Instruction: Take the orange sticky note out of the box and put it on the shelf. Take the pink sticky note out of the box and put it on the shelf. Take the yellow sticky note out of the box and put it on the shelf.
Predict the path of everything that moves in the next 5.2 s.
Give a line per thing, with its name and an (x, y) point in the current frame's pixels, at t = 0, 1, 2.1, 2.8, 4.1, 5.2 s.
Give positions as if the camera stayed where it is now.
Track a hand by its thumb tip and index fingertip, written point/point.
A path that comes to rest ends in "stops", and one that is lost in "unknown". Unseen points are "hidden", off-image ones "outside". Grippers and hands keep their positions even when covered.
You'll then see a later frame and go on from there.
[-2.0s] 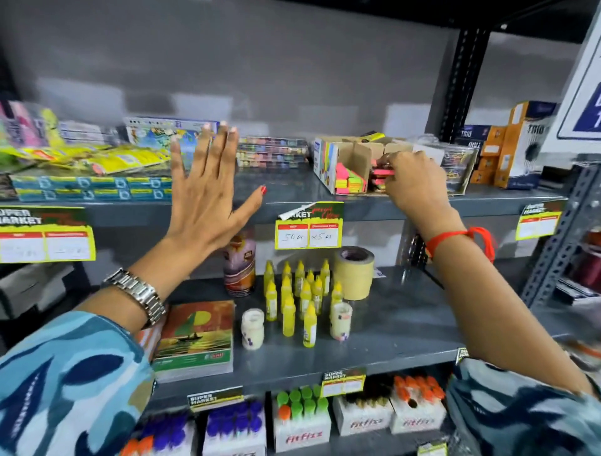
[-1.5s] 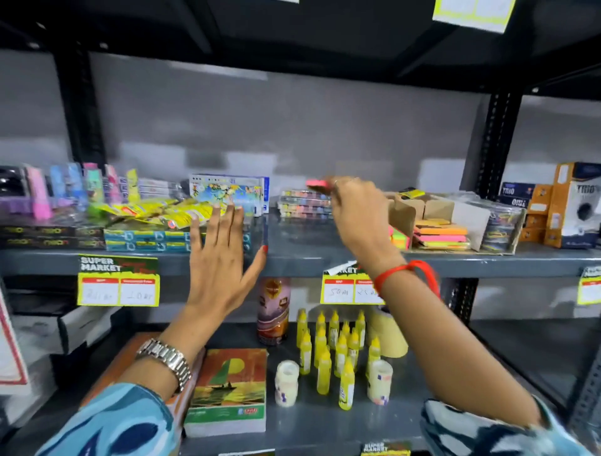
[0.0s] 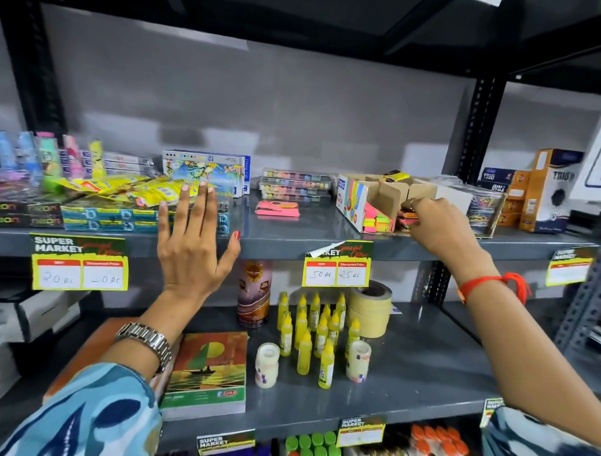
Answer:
orange sticky note pack: (408, 215) (300, 184) (322, 215) stops
pink sticky note pack: (408, 223) (408, 223) hidden (417, 208) (277, 205) (277, 205)
yellow sticky note pack: hidden hidden hidden (410, 223) (410, 223) (396, 173)
right hand: (422, 221)/(411, 210) (328, 195)/(319, 184) (396, 206)/(399, 195) (424, 208)/(424, 201) (368, 185)/(357, 163) (421, 171)/(424, 163)

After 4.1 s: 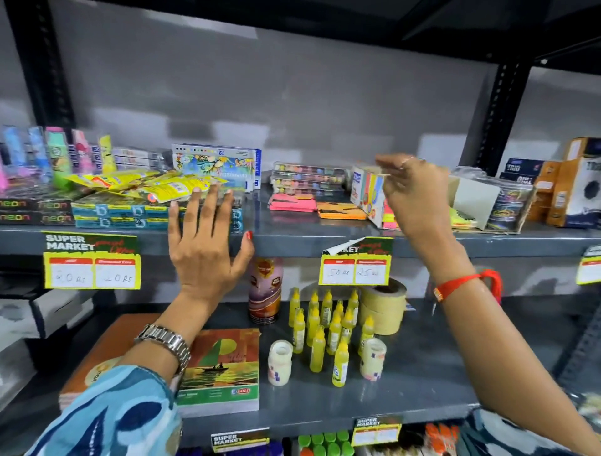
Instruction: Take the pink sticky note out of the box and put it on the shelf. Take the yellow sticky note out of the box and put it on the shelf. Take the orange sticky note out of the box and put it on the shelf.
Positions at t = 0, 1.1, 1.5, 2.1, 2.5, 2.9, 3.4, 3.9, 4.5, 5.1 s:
yellow sticky note pack: (460, 220) (422, 164) (282, 216) (295, 222) stops
orange sticky note pack: hidden (430, 214) (430, 214) (431, 214) (432, 214) (433, 204) (332, 145) (323, 201) (337, 200) (337, 200)
right hand: (388, 177)/(375, 154) (446, 162)/(448, 153) (307, 226)/(293, 214) (408, 188)/(404, 176) (429, 223)/(422, 207) (442, 206)/(438, 196) (371, 168)/(357, 150) (347, 207)/(339, 201) (441, 199)/(436, 182) (414, 219)/(438, 213)

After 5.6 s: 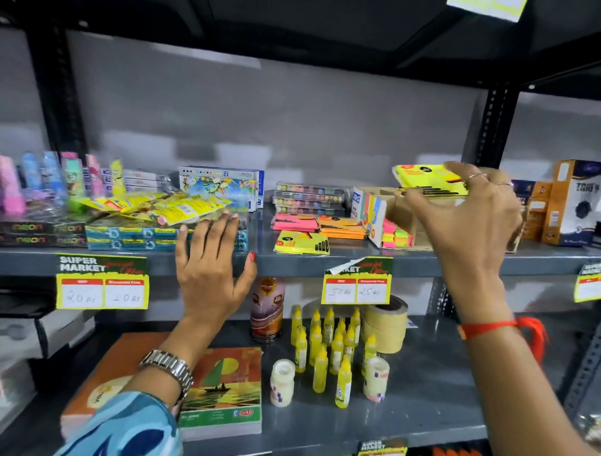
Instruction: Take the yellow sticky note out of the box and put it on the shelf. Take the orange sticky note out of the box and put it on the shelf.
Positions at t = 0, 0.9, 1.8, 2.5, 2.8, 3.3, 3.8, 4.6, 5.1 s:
orange sticky note pack: (342, 232) (342, 232) (342, 232) (342, 232) (342, 232) (342, 232) (319, 224) (332, 171) (427, 201)
yellow sticky note pack: (301, 244) (301, 244) (403, 172) (435, 236) (435, 244) stops
orange sticky note pack: (340, 224) (340, 224) (340, 224) (340, 224) (340, 224) (340, 224) (317, 218) (330, 164) (427, 196)
yellow sticky note pack: (430, 179) (286, 233) (403, 165) (436, 232) (435, 237) stops
right hand: (410, 184)/(446, 163) (264, 241)/(303, 235) (379, 174)/(401, 162) (411, 233)/(428, 234) (435, 209)/(433, 235) (309, 224)/(331, 209) (327, 218)/(322, 209) (358, 190)/(350, 167) (448, 204)/(442, 187)

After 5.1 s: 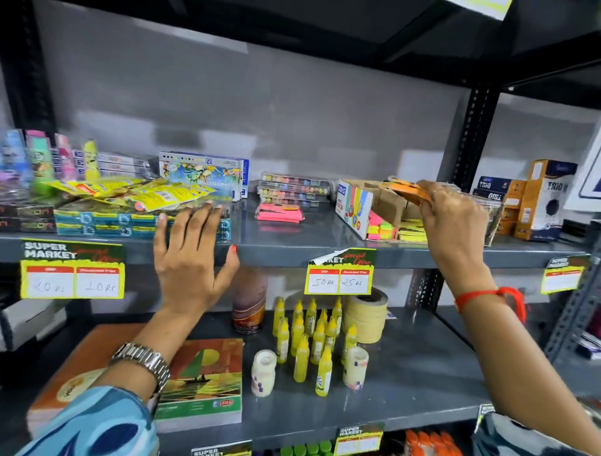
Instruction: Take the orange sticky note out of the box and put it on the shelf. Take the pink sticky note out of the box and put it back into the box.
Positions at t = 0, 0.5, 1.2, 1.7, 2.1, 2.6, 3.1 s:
pink sticky note pack: (279, 217) (279, 217) (279, 217) (272, 209) (267, 201) (414, 174) (414, 211)
orange sticky note pack: (409, 194) (408, 236) (418, 227) stops
pink sticky note pack: (279, 210) (279, 210) (279, 210) (259, 206) (267, 198) (414, 169) (413, 207)
orange sticky note pack: (409, 188) (408, 226) (418, 220) stops
left hand: (229, 237)/(210, 202) (229, 237)/(212, 203) (228, 236)/(212, 204) (229, 237)/(214, 204) (229, 237)/(213, 204) (244, 227)/(223, 195) (364, 174)/(350, 177)
right hand: (428, 198)/(424, 180) (416, 227)/(410, 215) (331, 189)/(338, 184) (252, 212)/(271, 206) (265, 200)/(283, 195) (398, 173)/(412, 171) (403, 204)/(413, 221)

